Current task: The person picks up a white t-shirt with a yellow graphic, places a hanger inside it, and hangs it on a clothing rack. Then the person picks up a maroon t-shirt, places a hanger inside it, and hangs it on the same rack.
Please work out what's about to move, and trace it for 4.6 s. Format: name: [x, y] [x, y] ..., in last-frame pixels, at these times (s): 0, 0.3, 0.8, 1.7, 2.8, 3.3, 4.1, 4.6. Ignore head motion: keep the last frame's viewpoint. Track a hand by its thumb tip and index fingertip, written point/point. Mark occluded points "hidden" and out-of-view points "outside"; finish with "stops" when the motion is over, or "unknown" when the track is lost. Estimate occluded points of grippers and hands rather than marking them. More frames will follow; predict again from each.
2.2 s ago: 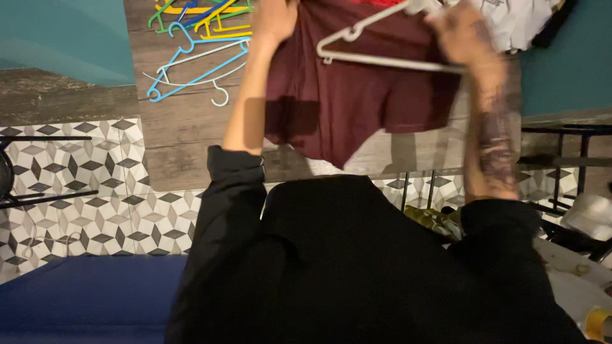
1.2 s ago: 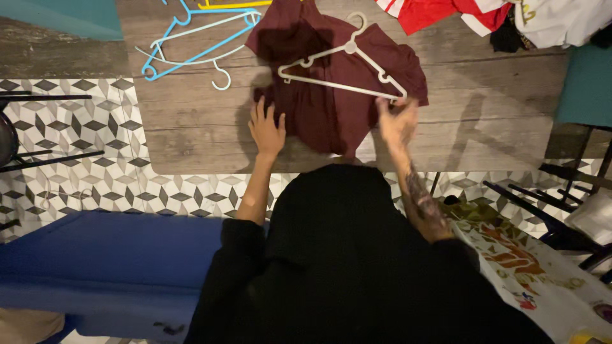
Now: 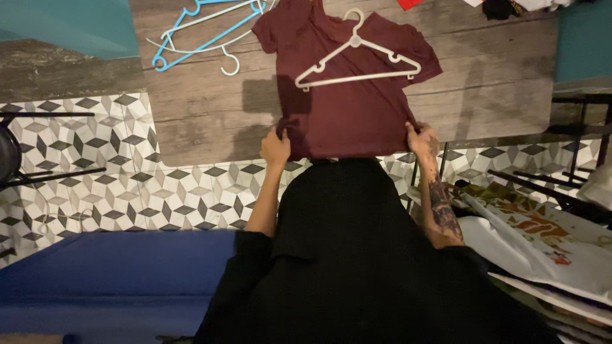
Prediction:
maroon t-shirt: [346, 86] [351, 85] [349, 82] [354, 49] [355, 85] [357, 86] [353, 82] [355, 73]
left hand: [284, 127]/[276, 125] [273, 122]/[269, 124] [282, 88]/[262, 78] [296, 5]/outside [313, 93]/[307, 80] [324, 91]/[322, 66] [314, 89]/[286, 55] [316, 86]/[279, 49]
right hand: [408, 123]/[419, 123] [427, 110]/[425, 113] [422, 71]/[434, 69] outside [404, 124]/[414, 122] [406, 125]/[415, 124] [421, 67]/[440, 68] [451, 46]/[468, 34]

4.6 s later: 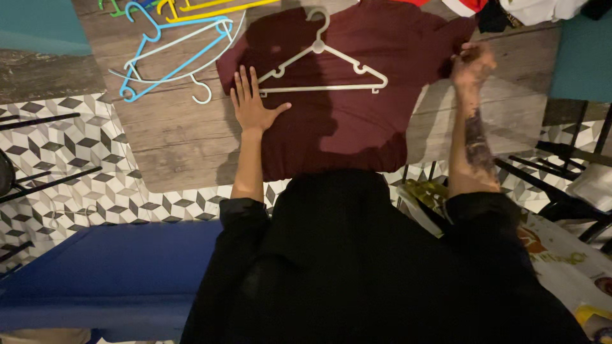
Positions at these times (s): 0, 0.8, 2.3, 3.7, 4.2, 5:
maroon t-shirt: [339, 86] [340, 86] [353, 78] stops
white plastic hanger: [319, 67] [319, 67] [319, 67] [319, 67] [346, 51] outside
left hand: [293, 106]/[250, 66] [237, 78]/[228, 77] [293, 146]/[271, 133] [274, 130]/[257, 112] [301, 84]/[282, 60] [302, 65]/[287, 43]
right hand: [452, 55]/[472, 42] [351, 142]/[386, 111] [424, 145]/[443, 139] [398, 117]/[416, 95] [363, 53]/[369, 33] outside

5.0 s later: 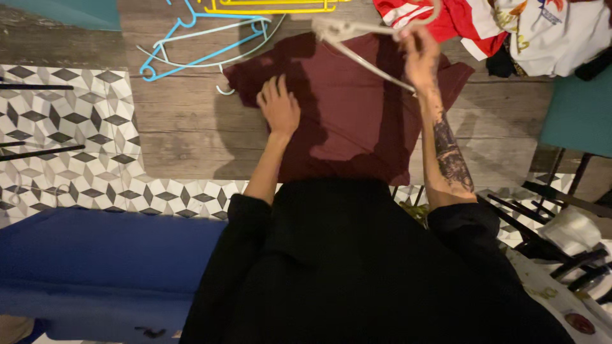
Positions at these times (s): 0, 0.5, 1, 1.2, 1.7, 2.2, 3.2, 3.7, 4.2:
white plastic hanger: [382, 46] [394, 16] [359, 6] [333, 8] [352, 38] [339, 34] [376, 44] [360, 41] [353, 31]
left hand: [296, 96]/[284, 74] [339, 69]/[346, 52] [348, 65]/[349, 64] [349, 64]/[349, 61] [345, 67]/[344, 65] [359, 62]/[358, 59] [311, 67]/[309, 60] [333, 68]/[332, 54] [317, 47]/[318, 35]
right hand: [401, 33]/[402, 33] [419, 10]/[421, 9] outside outside [372, 34]/[369, 32] [363, 31]/[362, 29] [398, 42]/[396, 42] [370, 39]/[370, 36] [367, 28]/[368, 16]

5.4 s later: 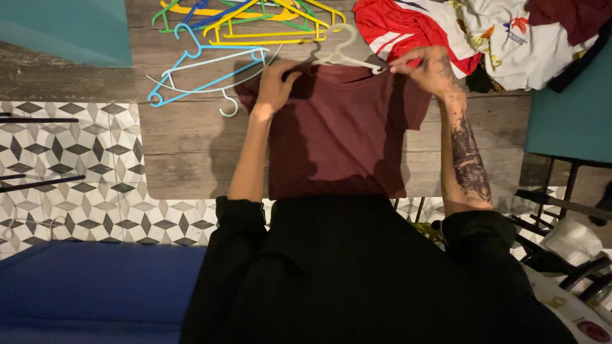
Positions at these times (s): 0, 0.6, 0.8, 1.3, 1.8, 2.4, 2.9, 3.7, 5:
maroon t-shirt: [337, 129] [340, 126] [344, 123] [364, 124] [397, 142] [454, 199] [505, 249] [554, 275] [544, 253]
white plastic hanger: [337, 61] [343, 56] [360, 50] [418, 70] [488, 144] [538, 264] outside outside hidden
left hand: [299, 74]/[298, 64] [306, 71]/[305, 61] [311, 72]/[304, 62] [316, 78]/[316, 70] [383, 99]/[391, 82] [506, 167]/[528, 158] outside outside outside
right hand: [393, 69]/[395, 62] [391, 73]/[395, 65] [411, 77]/[418, 70] [469, 116]/[479, 114] [506, 214]/[524, 209] [525, 330]/[542, 340] outside outside outside

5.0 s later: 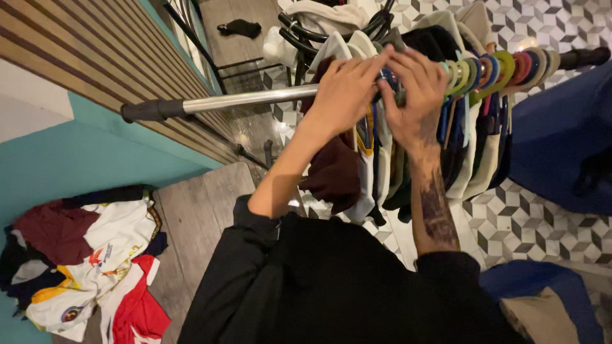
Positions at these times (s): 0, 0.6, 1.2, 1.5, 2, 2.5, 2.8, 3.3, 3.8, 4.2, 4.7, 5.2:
dark red garment: [55, 232] [55, 232] [55, 232] [55, 232] [55, 232] [55, 232] [55, 232] [55, 232] [55, 232] outside [17, 225] [29, 225]
left hand: [373, 91]/[386, 47] [383, 72]/[380, 40] [362, 69]/[357, 41] [357, 82]/[351, 46] [268, 221]/[244, 203] outside outside outside [128, 343]/[98, 341] [108, 326]/[84, 335] [63, 264]/[41, 265] [94, 286]/[70, 283]
right hand: [385, 88]/[388, 72] [390, 52]/[386, 45] [374, 48]/[378, 39] [371, 51]/[376, 43] [365, 107]/[370, 89] [236, 279]/[232, 249] [197, 326]/[183, 284] [140, 279]/[128, 250] [55, 211]/[39, 200] [35, 225]/[31, 225] [70, 280]/[64, 280] outside

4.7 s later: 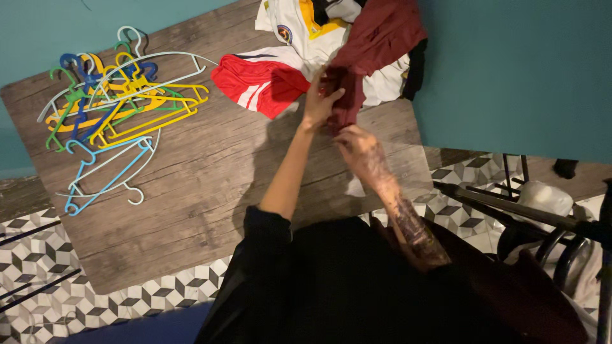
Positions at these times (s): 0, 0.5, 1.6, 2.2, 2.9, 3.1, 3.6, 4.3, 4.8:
white t-shirt with yellow graphic: [316, 38] [316, 38] [319, 68] [292, 101] [239, 147] [236, 156] [217, 198] [171, 296] outside
dark red garment: [373, 53] [371, 49] [421, 67] stops
black garment with gray patch: [335, 10] [335, 10] [348, 10] [347, 13] [358, 41] stops
cream garment: hidden hidden hidden [342, 57] [379, 91] stops
left hand: [340, 92]/[334, 71] [328, 129]/[327, 111] [332, 62]/[317, 39] [288, 142]/[288, 141] [227, 197]/[215, 186] [251, 203]/[242, 196] [182, 254]/[186, 258] [217, 271]/[195, 242] [186, 298]/[180, 266]
right hand: [338, 140]/[336, 135] [357, 0]/outside outside [358, 32]/[373, 14] [315, 97]/[311, 67] [299, 112]/[276, 104] [290, 112]/[297, 96] [234, 234]/[227, 222] [191, 283]/[185, 265]

